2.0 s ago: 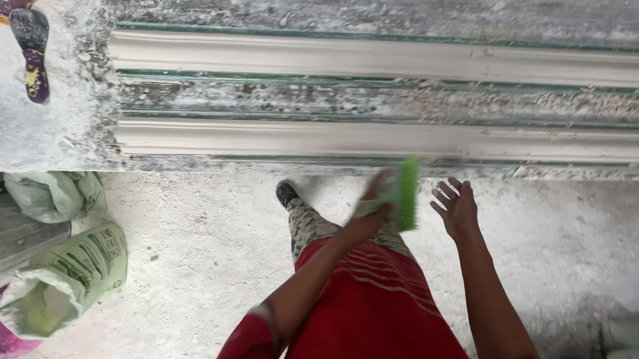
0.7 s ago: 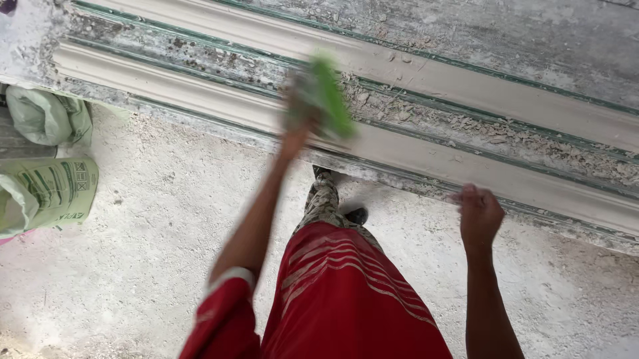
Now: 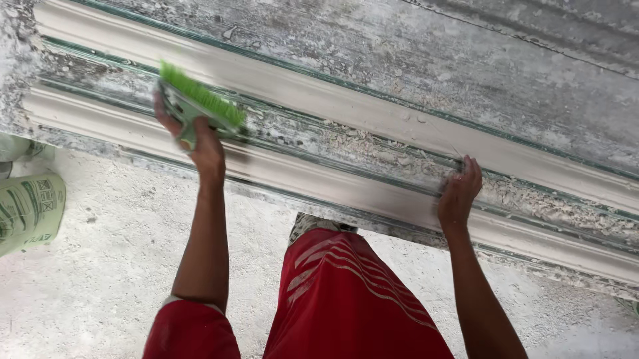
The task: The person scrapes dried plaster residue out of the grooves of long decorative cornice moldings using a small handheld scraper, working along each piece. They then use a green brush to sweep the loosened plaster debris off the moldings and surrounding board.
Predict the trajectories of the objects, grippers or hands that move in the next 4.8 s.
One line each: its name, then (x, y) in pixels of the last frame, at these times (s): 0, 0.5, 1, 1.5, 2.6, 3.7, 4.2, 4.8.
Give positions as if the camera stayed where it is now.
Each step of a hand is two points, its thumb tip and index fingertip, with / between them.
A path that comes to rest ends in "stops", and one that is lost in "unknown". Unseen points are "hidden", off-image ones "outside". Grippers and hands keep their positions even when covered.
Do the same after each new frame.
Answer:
green hand brush: (198, 103) (315, 106) (437, 138) (418, 93) (334, 69) (510, 203) (448, 192) (317, 221)
left hand: (223, 113)/(215, 93) (292, 119)/(277, 96) (434, 109)/(417, 81) (434, 91)/(428, 66) (345, 55)/(337, 50) (488, 204)/(479, 171) (464, 207)/(451, 179) (320, 229)/(305, 212)
right hand: (455, 175)/(461, 159) (460, 187)/(472, 171) (446, 188)/(470, 175) (444, 185)/(461, 171) (541, 141)/(548, 122) (534, 194)/(544, 183) (543, 263)/(562, 260) (507, 287)/(491, 278)

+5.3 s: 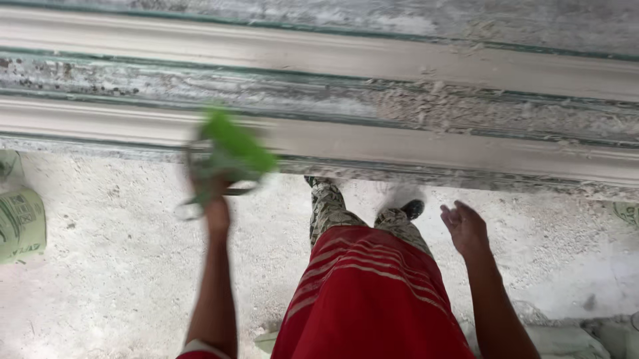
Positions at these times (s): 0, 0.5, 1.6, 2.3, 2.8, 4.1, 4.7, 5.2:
green hand brush: (234, 150) (503, 216) (326, 140) (380, 114) (288, 93) (283, 8) outside outside
left hand: (221, 176)/(203, 153) (478, 221)/(475, 190) (329, 132)/(306, 112) (373, 112)/(368, 100) (309, 105)/(282, 88) outside outside outside
right hand: (458, 201)/(455, 200) (545, 193)/(522, 185) (558, 187)/(541, 184) (534, 130)/(542, 109) (555, 129)/(566, 110) (610, 56)/(620, 37) (602, 55)/(614, 38) (629, 46)/outside

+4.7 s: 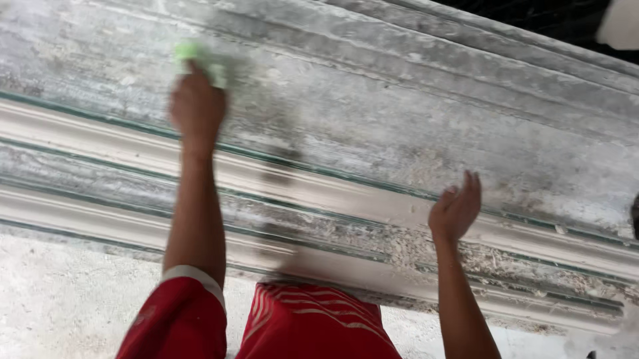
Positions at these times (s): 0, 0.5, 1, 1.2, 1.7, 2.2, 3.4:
green hand brush: (200, 64) (508, 149) (495, 135) (609, 168) (515, 180) (405, 189) (299, 247)
left hand: (249, 80)/(217, 59) (516, 137)/(508, 125) (515, 136)/(507, 133) (606, 170)/(620, 145) (510, 179)/(493, 160) (402, 177)/(376, 158) (273, 240)/(274, 218)
right hand: (453, 188)/(469, 172) (475, 186)/(500, 168) (548, 198)/(563, 182) (551, 200)/(569, 183) (542, 199)/(556, 182) (537, 191)/(552, 175) (532, 300)/(545, 294)

